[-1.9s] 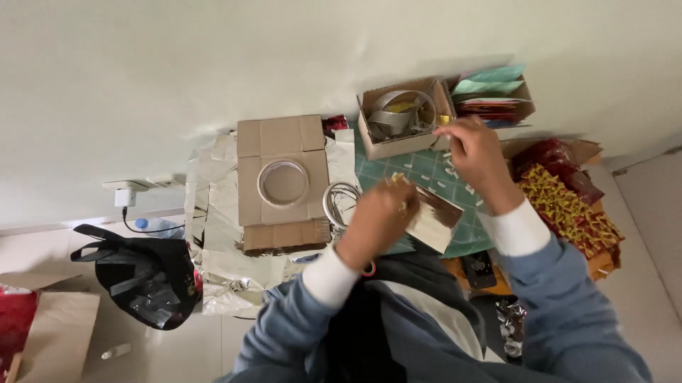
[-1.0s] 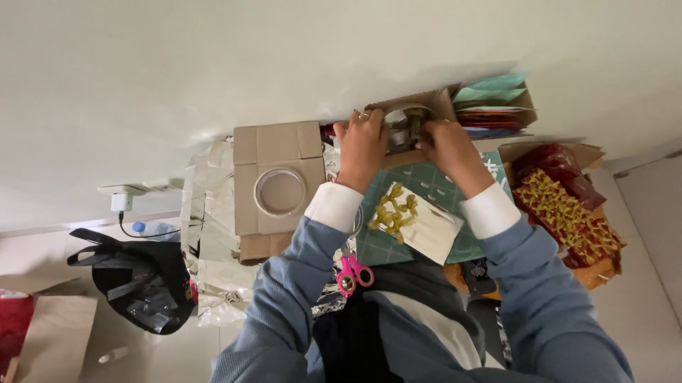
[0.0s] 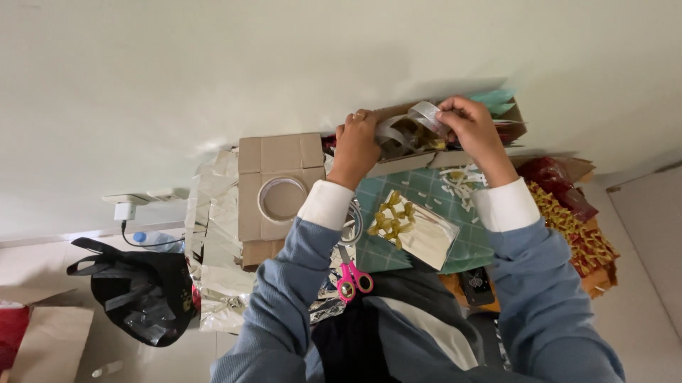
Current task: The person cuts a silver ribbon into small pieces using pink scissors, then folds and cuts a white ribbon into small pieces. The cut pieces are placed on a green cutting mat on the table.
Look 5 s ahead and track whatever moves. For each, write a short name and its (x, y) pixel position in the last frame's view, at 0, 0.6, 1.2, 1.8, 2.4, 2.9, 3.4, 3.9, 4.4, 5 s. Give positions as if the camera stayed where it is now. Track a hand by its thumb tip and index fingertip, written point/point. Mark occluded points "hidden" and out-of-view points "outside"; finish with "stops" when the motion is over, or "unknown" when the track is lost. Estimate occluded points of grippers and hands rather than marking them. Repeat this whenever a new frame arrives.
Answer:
long silver ribbon: (424, 117) (413, 124) (412, 164) (408, 254) (428, 241) (423, 212) (421, 211) (417, 208) (419, 215) (427, 209)
left hand: (370, 142)/(376, 124) (404, 127)/(409, 123) (399, 191)/(406, 175) (408, 243)/(404, 253) (400, 238)/(422, 246) (421, 221)/(420, 211) (407, 212)/(410, 203) (419, 219)/(409, 201) (407, 221)/(425, 213) (417, 214)/(422, 216)
right hand: (439, 114)/(435, 119) (427, 117)/(422, 111) (417, 167)/(405, 175) (422, 258)/(420, 257) (489, 245)/(472, 247) (448, 212)/(445, 208) (437, 215)/(441, 206) (426, 216)/(439, 202) (427, 216)/(445, 205) (427, 216)/(444, 207)

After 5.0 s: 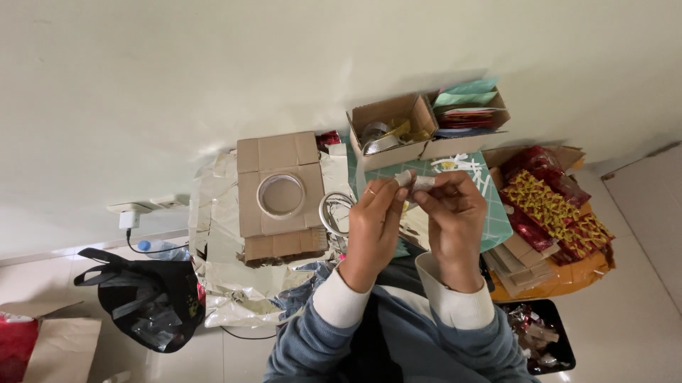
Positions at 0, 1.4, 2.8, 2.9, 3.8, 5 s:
long silver ribbon: (412, 182) (414, 201) (402, 212) (401, 210) (412, 207) (410, 218)
left hand: (403, 187)/(408, 189) (402, 201)/(390, 228) (403, 210)/(375, 201) (401, 208)/(379, 201) (409, 208)/(391, 215) (404, 211)/(380, 200)
right hand: (415, 193)/(431, 183) (418, 199)/(425, 194) (417, 205)/(407, 215) (419, 205)/(408, 216) (416, 216)/(425, 202) (410, 216)/(423, 216)

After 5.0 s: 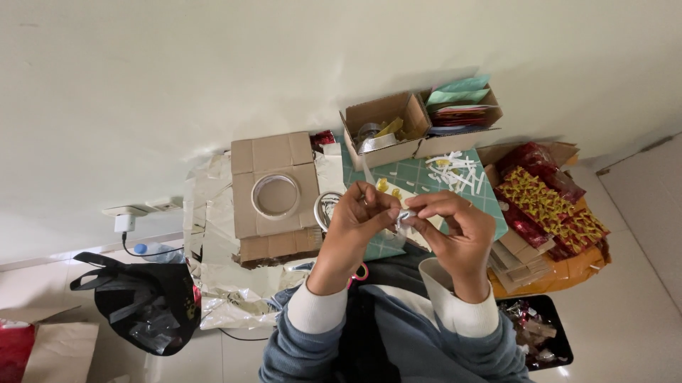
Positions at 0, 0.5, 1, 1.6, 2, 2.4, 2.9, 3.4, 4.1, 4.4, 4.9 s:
long silver ribbon: (405, 218) (409, 216) (412, 221) (409, 207) (415, 206) (416, 211) (412, 214) (408, 220) (406, 215) (405, 225) (403, 207)
left hand: (398, 211)/(374, 201) (401, 212)/(374, 206) (404, 213)/(376, 212) (378, 207)/(354, 226) (400, 214)/(377, 210) (417, 221)/(399, 212) (403, 215)/(395, 212) (412, 218)/(403, 210) (412, 219)/(402, 205) (418, 234)/(411, 223) (405, 217)/(399, 201)
right hand: (404, 216)/(418, 216) (406, 212)/(411, 203) (417, 202)/(416, 197) (440, 201)/(437, 199) (435, 198)/(430, 192) (432, 202)/(425, 195) (422, 229)/(416, 235) (408, 222)/(415, 214) (420, 206)/(417, 199) (415, 214)/(411, 216) (410, 213)/(414, 195)

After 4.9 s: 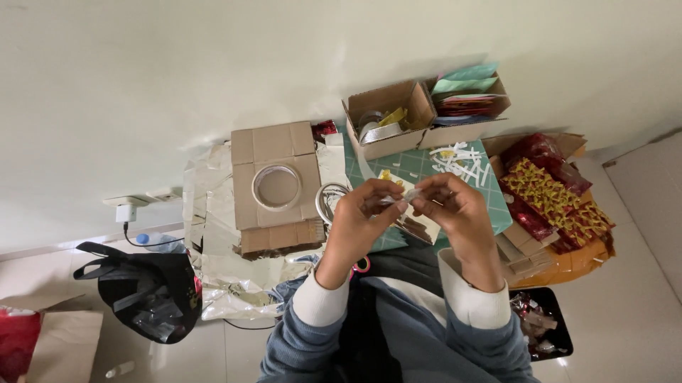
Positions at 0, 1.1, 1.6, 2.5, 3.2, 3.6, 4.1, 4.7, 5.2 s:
pink scissors: (361, 264) (361, 264) (361, 264) (361, 264) (361, 264) (329, 259) (331, 261) (345, 284) (376, 292)
long silver ribbon: (406, 198) (399, 184) (375, 185) (375, 205) (352, 197) (342, 192) (344, 193) (343, 185) (348, 194)
left hand: (408, 208)/(401, 191) (385, 182)/(387, 185) (376, 197)/(370, 191) (372, 227)/(371, 208) (354, 213)/(348, 199) (334, 200)/(333, 192) (345, 204)/(342, 188) (336, 184)/(347, 184) (356, 194)/(351, 191)
right hand: (412, 204)/(417, 186) (386, 204)/(402, 171) (378, 208)/(389, 176) (376, 221)/(380, 220) (350, 218)/(352, 208) (348, 267)/(355, 262) (343, 266)/(353, 247) (364, 296)/(356, 282) (385, 316)/(385, 287)

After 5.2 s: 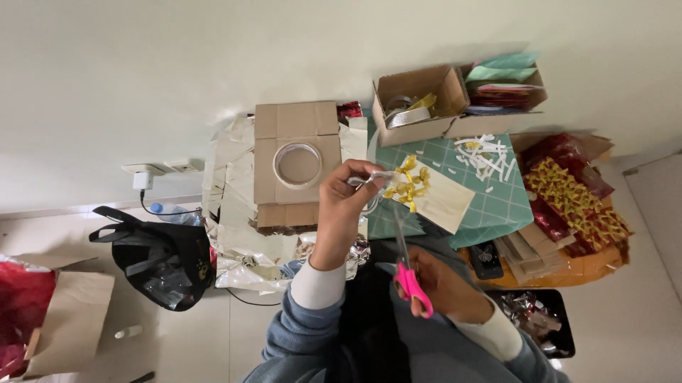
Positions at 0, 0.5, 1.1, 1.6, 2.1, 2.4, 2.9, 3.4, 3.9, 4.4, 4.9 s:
pink scissors: (406, 274) (413, 235) (409, 233) (408, 231) (399, 234) (400, 239) (403, 236) (399, 233) (397, 234) (386, 243) (381, 236)
long silver ribbon: (376, 177) (399, 192) (399, 191) (396, 191) (383, 191) (385, 195) (395, 197) (393, 197) (386, 179) stops
left hand: (384, 178)/(379, 174) (408, 192)/(399, 183) (405, 192)/(398, 185) (404, 192)/(399, 185) (392, 191)/(385, 182) (398, 195)/(388, 185) (404, 198)/(396, 190) (401, 196)/(393, 189) (378, 192)/(365, 178) (376, 193)/(359, 185) (377, 198)/(358, 185)
right hand: (400, 302)/(401, 274) (383, 260)/(389, 232) (378, 251)/(390, 233) (376, 249)/(390, 238) (372, 263)/(382, 247) (388, 270)/(384, 244) (383, 263)/(384, 245) (378, 262)/(382, 247) (398, 264)/(383, 243) (388, 275)/(376, 262) (364, 269)/(372, 257)

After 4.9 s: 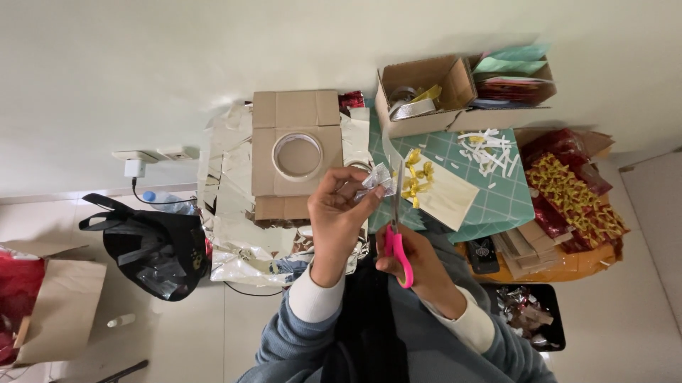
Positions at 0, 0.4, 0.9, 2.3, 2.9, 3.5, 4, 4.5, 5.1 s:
pink scissors: (394, 236) (379, 230) (361, 223) (410, 170) stops
long silver ribbon: (385, 173) (381, 170) (406, 119) stops
small silver ribbon bow: hidden hidden (360, 179) (433, 202) (431, 201) (436, 198) (429, 196) stops
left hand: (383, 193)/(364, 179) (378, 194)/(359, 181) (367, 191)/(350, 178) (427, 212)/(427, 202) (414, 207)/(420, 199) (427, 206)/(429, 202) (429, 211)/(432, 207) (384, 202)/(397, 191) (371, 195)/(375, 189)
right hand: (368, 265)/(375, 253) (360, 263)/(371, 253) (352, 251)/(366, 235) (443, 201)/(439, 191) (437, 194)/(437, 186) (440, 186)/(443, 179) (464, 179)/(463, 180) (471, 178)/(468, 180) (470, 182)/(469, 185)

